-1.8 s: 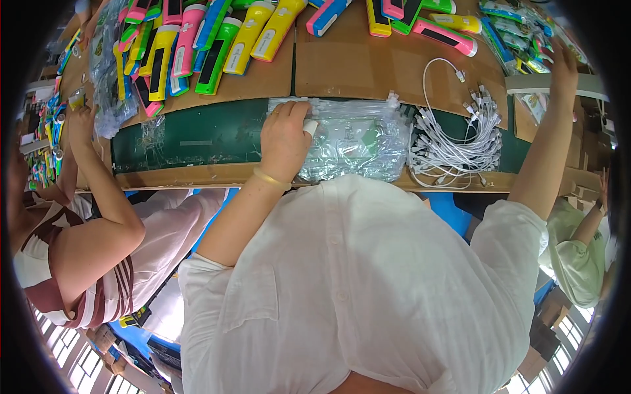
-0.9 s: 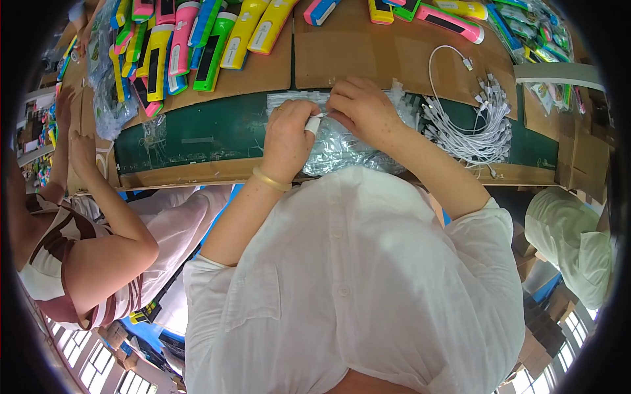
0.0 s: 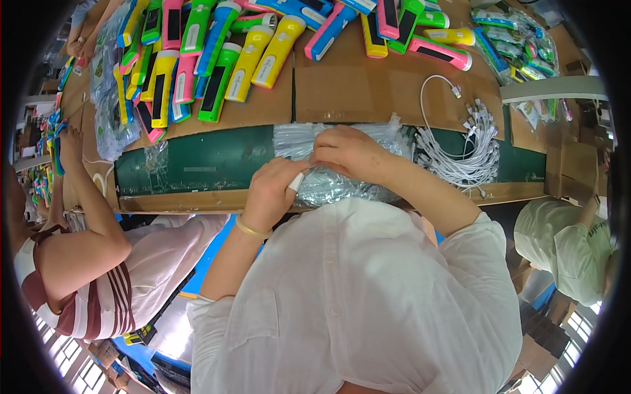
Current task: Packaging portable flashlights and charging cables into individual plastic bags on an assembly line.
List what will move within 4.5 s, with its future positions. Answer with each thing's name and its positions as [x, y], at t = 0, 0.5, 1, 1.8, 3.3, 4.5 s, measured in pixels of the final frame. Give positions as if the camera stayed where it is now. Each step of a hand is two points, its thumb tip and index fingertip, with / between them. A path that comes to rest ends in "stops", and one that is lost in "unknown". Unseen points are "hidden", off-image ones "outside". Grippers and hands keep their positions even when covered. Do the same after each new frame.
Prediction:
pink and blue flashlight: [387, 17] [385, 7] [363, 107] [358, 177] [354, 176] [332, 192]
clear plastic zip bag: [342, 173] [347, 168] [352, 175] [357, 173] [353, 174] [347, 185]
white charging cable: [422, 98] [422, 98] [422, 98] [440, 78] [423, 157] hidden
left hand: [295, 177]/[305, 167] [325, 196]/[340, 197] [322, 186]/[329, 180] [313, 173]/[311, 165] [315, 185]/[314, 180] [297, 177]/[301, 170]
right hand: [324, 167]/[319, 162] [372, 18]/outside [346, 133]/[346, 93] [400, 97]/[411, 93] [436, 162]/[447, 164] [323, 173]/[327, 165]

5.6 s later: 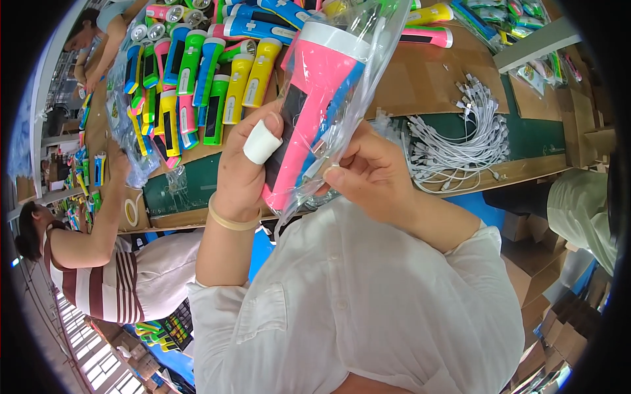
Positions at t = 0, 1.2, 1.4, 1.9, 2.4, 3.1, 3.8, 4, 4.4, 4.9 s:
clear plastic zip bag: hidden [347, 167] [343, 169] [341, 169] [337, 171] [334, 178] [331, 177] [335, 171] [336, 166] [343, 168]
left hand: [269, 111]/[306, 97] [309, 152]/[312, 140] [308, 157]/[307, 147] [308, 157]/[307, 151] [307, 154]/[309, 146] [292, 174]/[292, 166] [295, 177]/[290, 167] [308, 180]/[312, 172] [309, 178]/[310, 170] [334, 202]/[343, 195]
right hand: [325, 177]/[324, 167] [348, 144]/[343, 133] [343, 146]/[339, 137] [338, 147]/[334, 140] [329, 157]/[326, 150] [322, 164]/[313, 158] [327, 171]/[309, 171] [334, 164]/[325, 161] [405, 92]/[397, 78] [439, 57]/[431, 33]

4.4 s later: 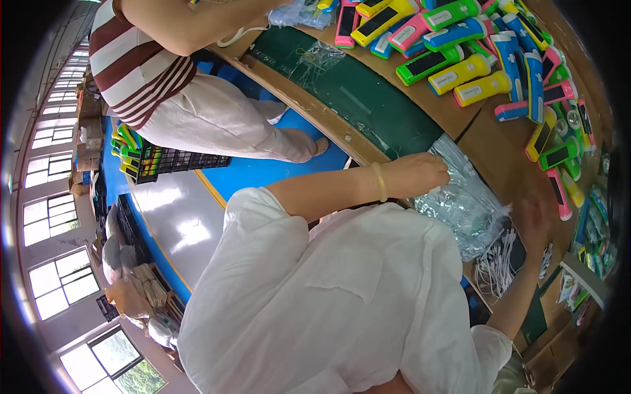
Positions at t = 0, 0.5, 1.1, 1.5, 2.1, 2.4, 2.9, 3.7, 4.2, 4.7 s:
pink and green flashlight: [559, 194] [556, 205] [490, 236] [496, 213] [476, 217] [465, 218] [449, 219] [448, 223] [456, 220] [463, 223]
clear plastic zip bag: [457, 204] [468, 214] [464, 217] [463, 218] [460, 219] [465, 212] [461, 215] [456, 214] [462, 218] [466, 218]
left hand: [431, 187]/[439, 184] [435, 225]/[449, 229] [434, 211]/[447, 221] [438, 209]/[449, 215] [432, 202]/[445, 205] [427, 214]/[443, 224] [424, 202]/[441, 212] [423, 224]/[434, 220] [442, 184]/[447, 179] [436, 192]/[448, 183]
right hand: [521, 210]/[527, 198] [552, 217]/[564, 202] [488, 263]/[496, 231] [495, 220]/[521, 186] [472, 225]/[482, 200] [444, 232]/[448, 220] [445, 231]/[453, 219] [442, 237]/[457, 219] [486, 231]/[494, 222] [528, 271]/[530, 270]

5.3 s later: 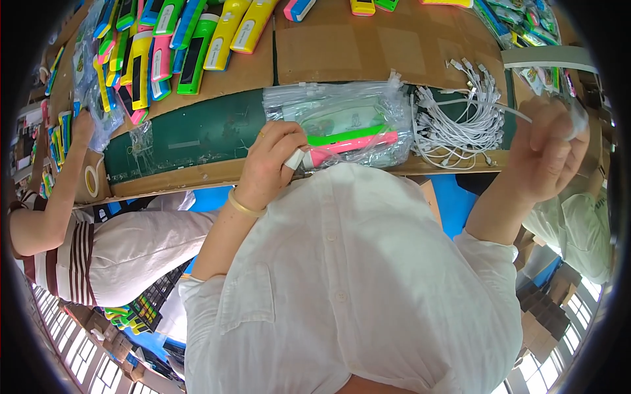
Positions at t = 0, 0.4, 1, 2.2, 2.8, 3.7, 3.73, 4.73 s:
pink and green flashlight: [347, 144] [348, 147] [347, 145] [344, 151] [420, 64] hidden hidden hidden
yellow flashlight: [362, 5] [362, 5] [362, 5] [362, 5] [362, 5] [362, 5] [362, 5] outside
clear plastic zip bag: [347, 135] [348, 137] [344, 135] [338, 133] [415, 52] hidden hidden hidden
clear plastic zip bag: hidden hidden hidden hidden [346, 131] [334, 132] [333, 131] [343, 130]
white charging cable: [518, 113] [516, 79] [371, 118] [342, 126] [424, 40] hidden hidden hidden
left hand: [299, 151]/[303, 142] [300, 151]/[306, 142] [299, 149]/[300, 138] [284, 144]/[276, 126] [310, 121]/[309, 110] [298, 123]/[297, 115] [294, 123]/[294, 114] [318, 164]/[331, 163]
right hand: [558, 151]/[549, 126] [521, 94]/[515, 75] [401, 116]/[408, 115] [373, 136]/[376, 127] [463, 54]/[459, 53] [353, 110]/[349, 105] [348, 109]/[343, 103] outside

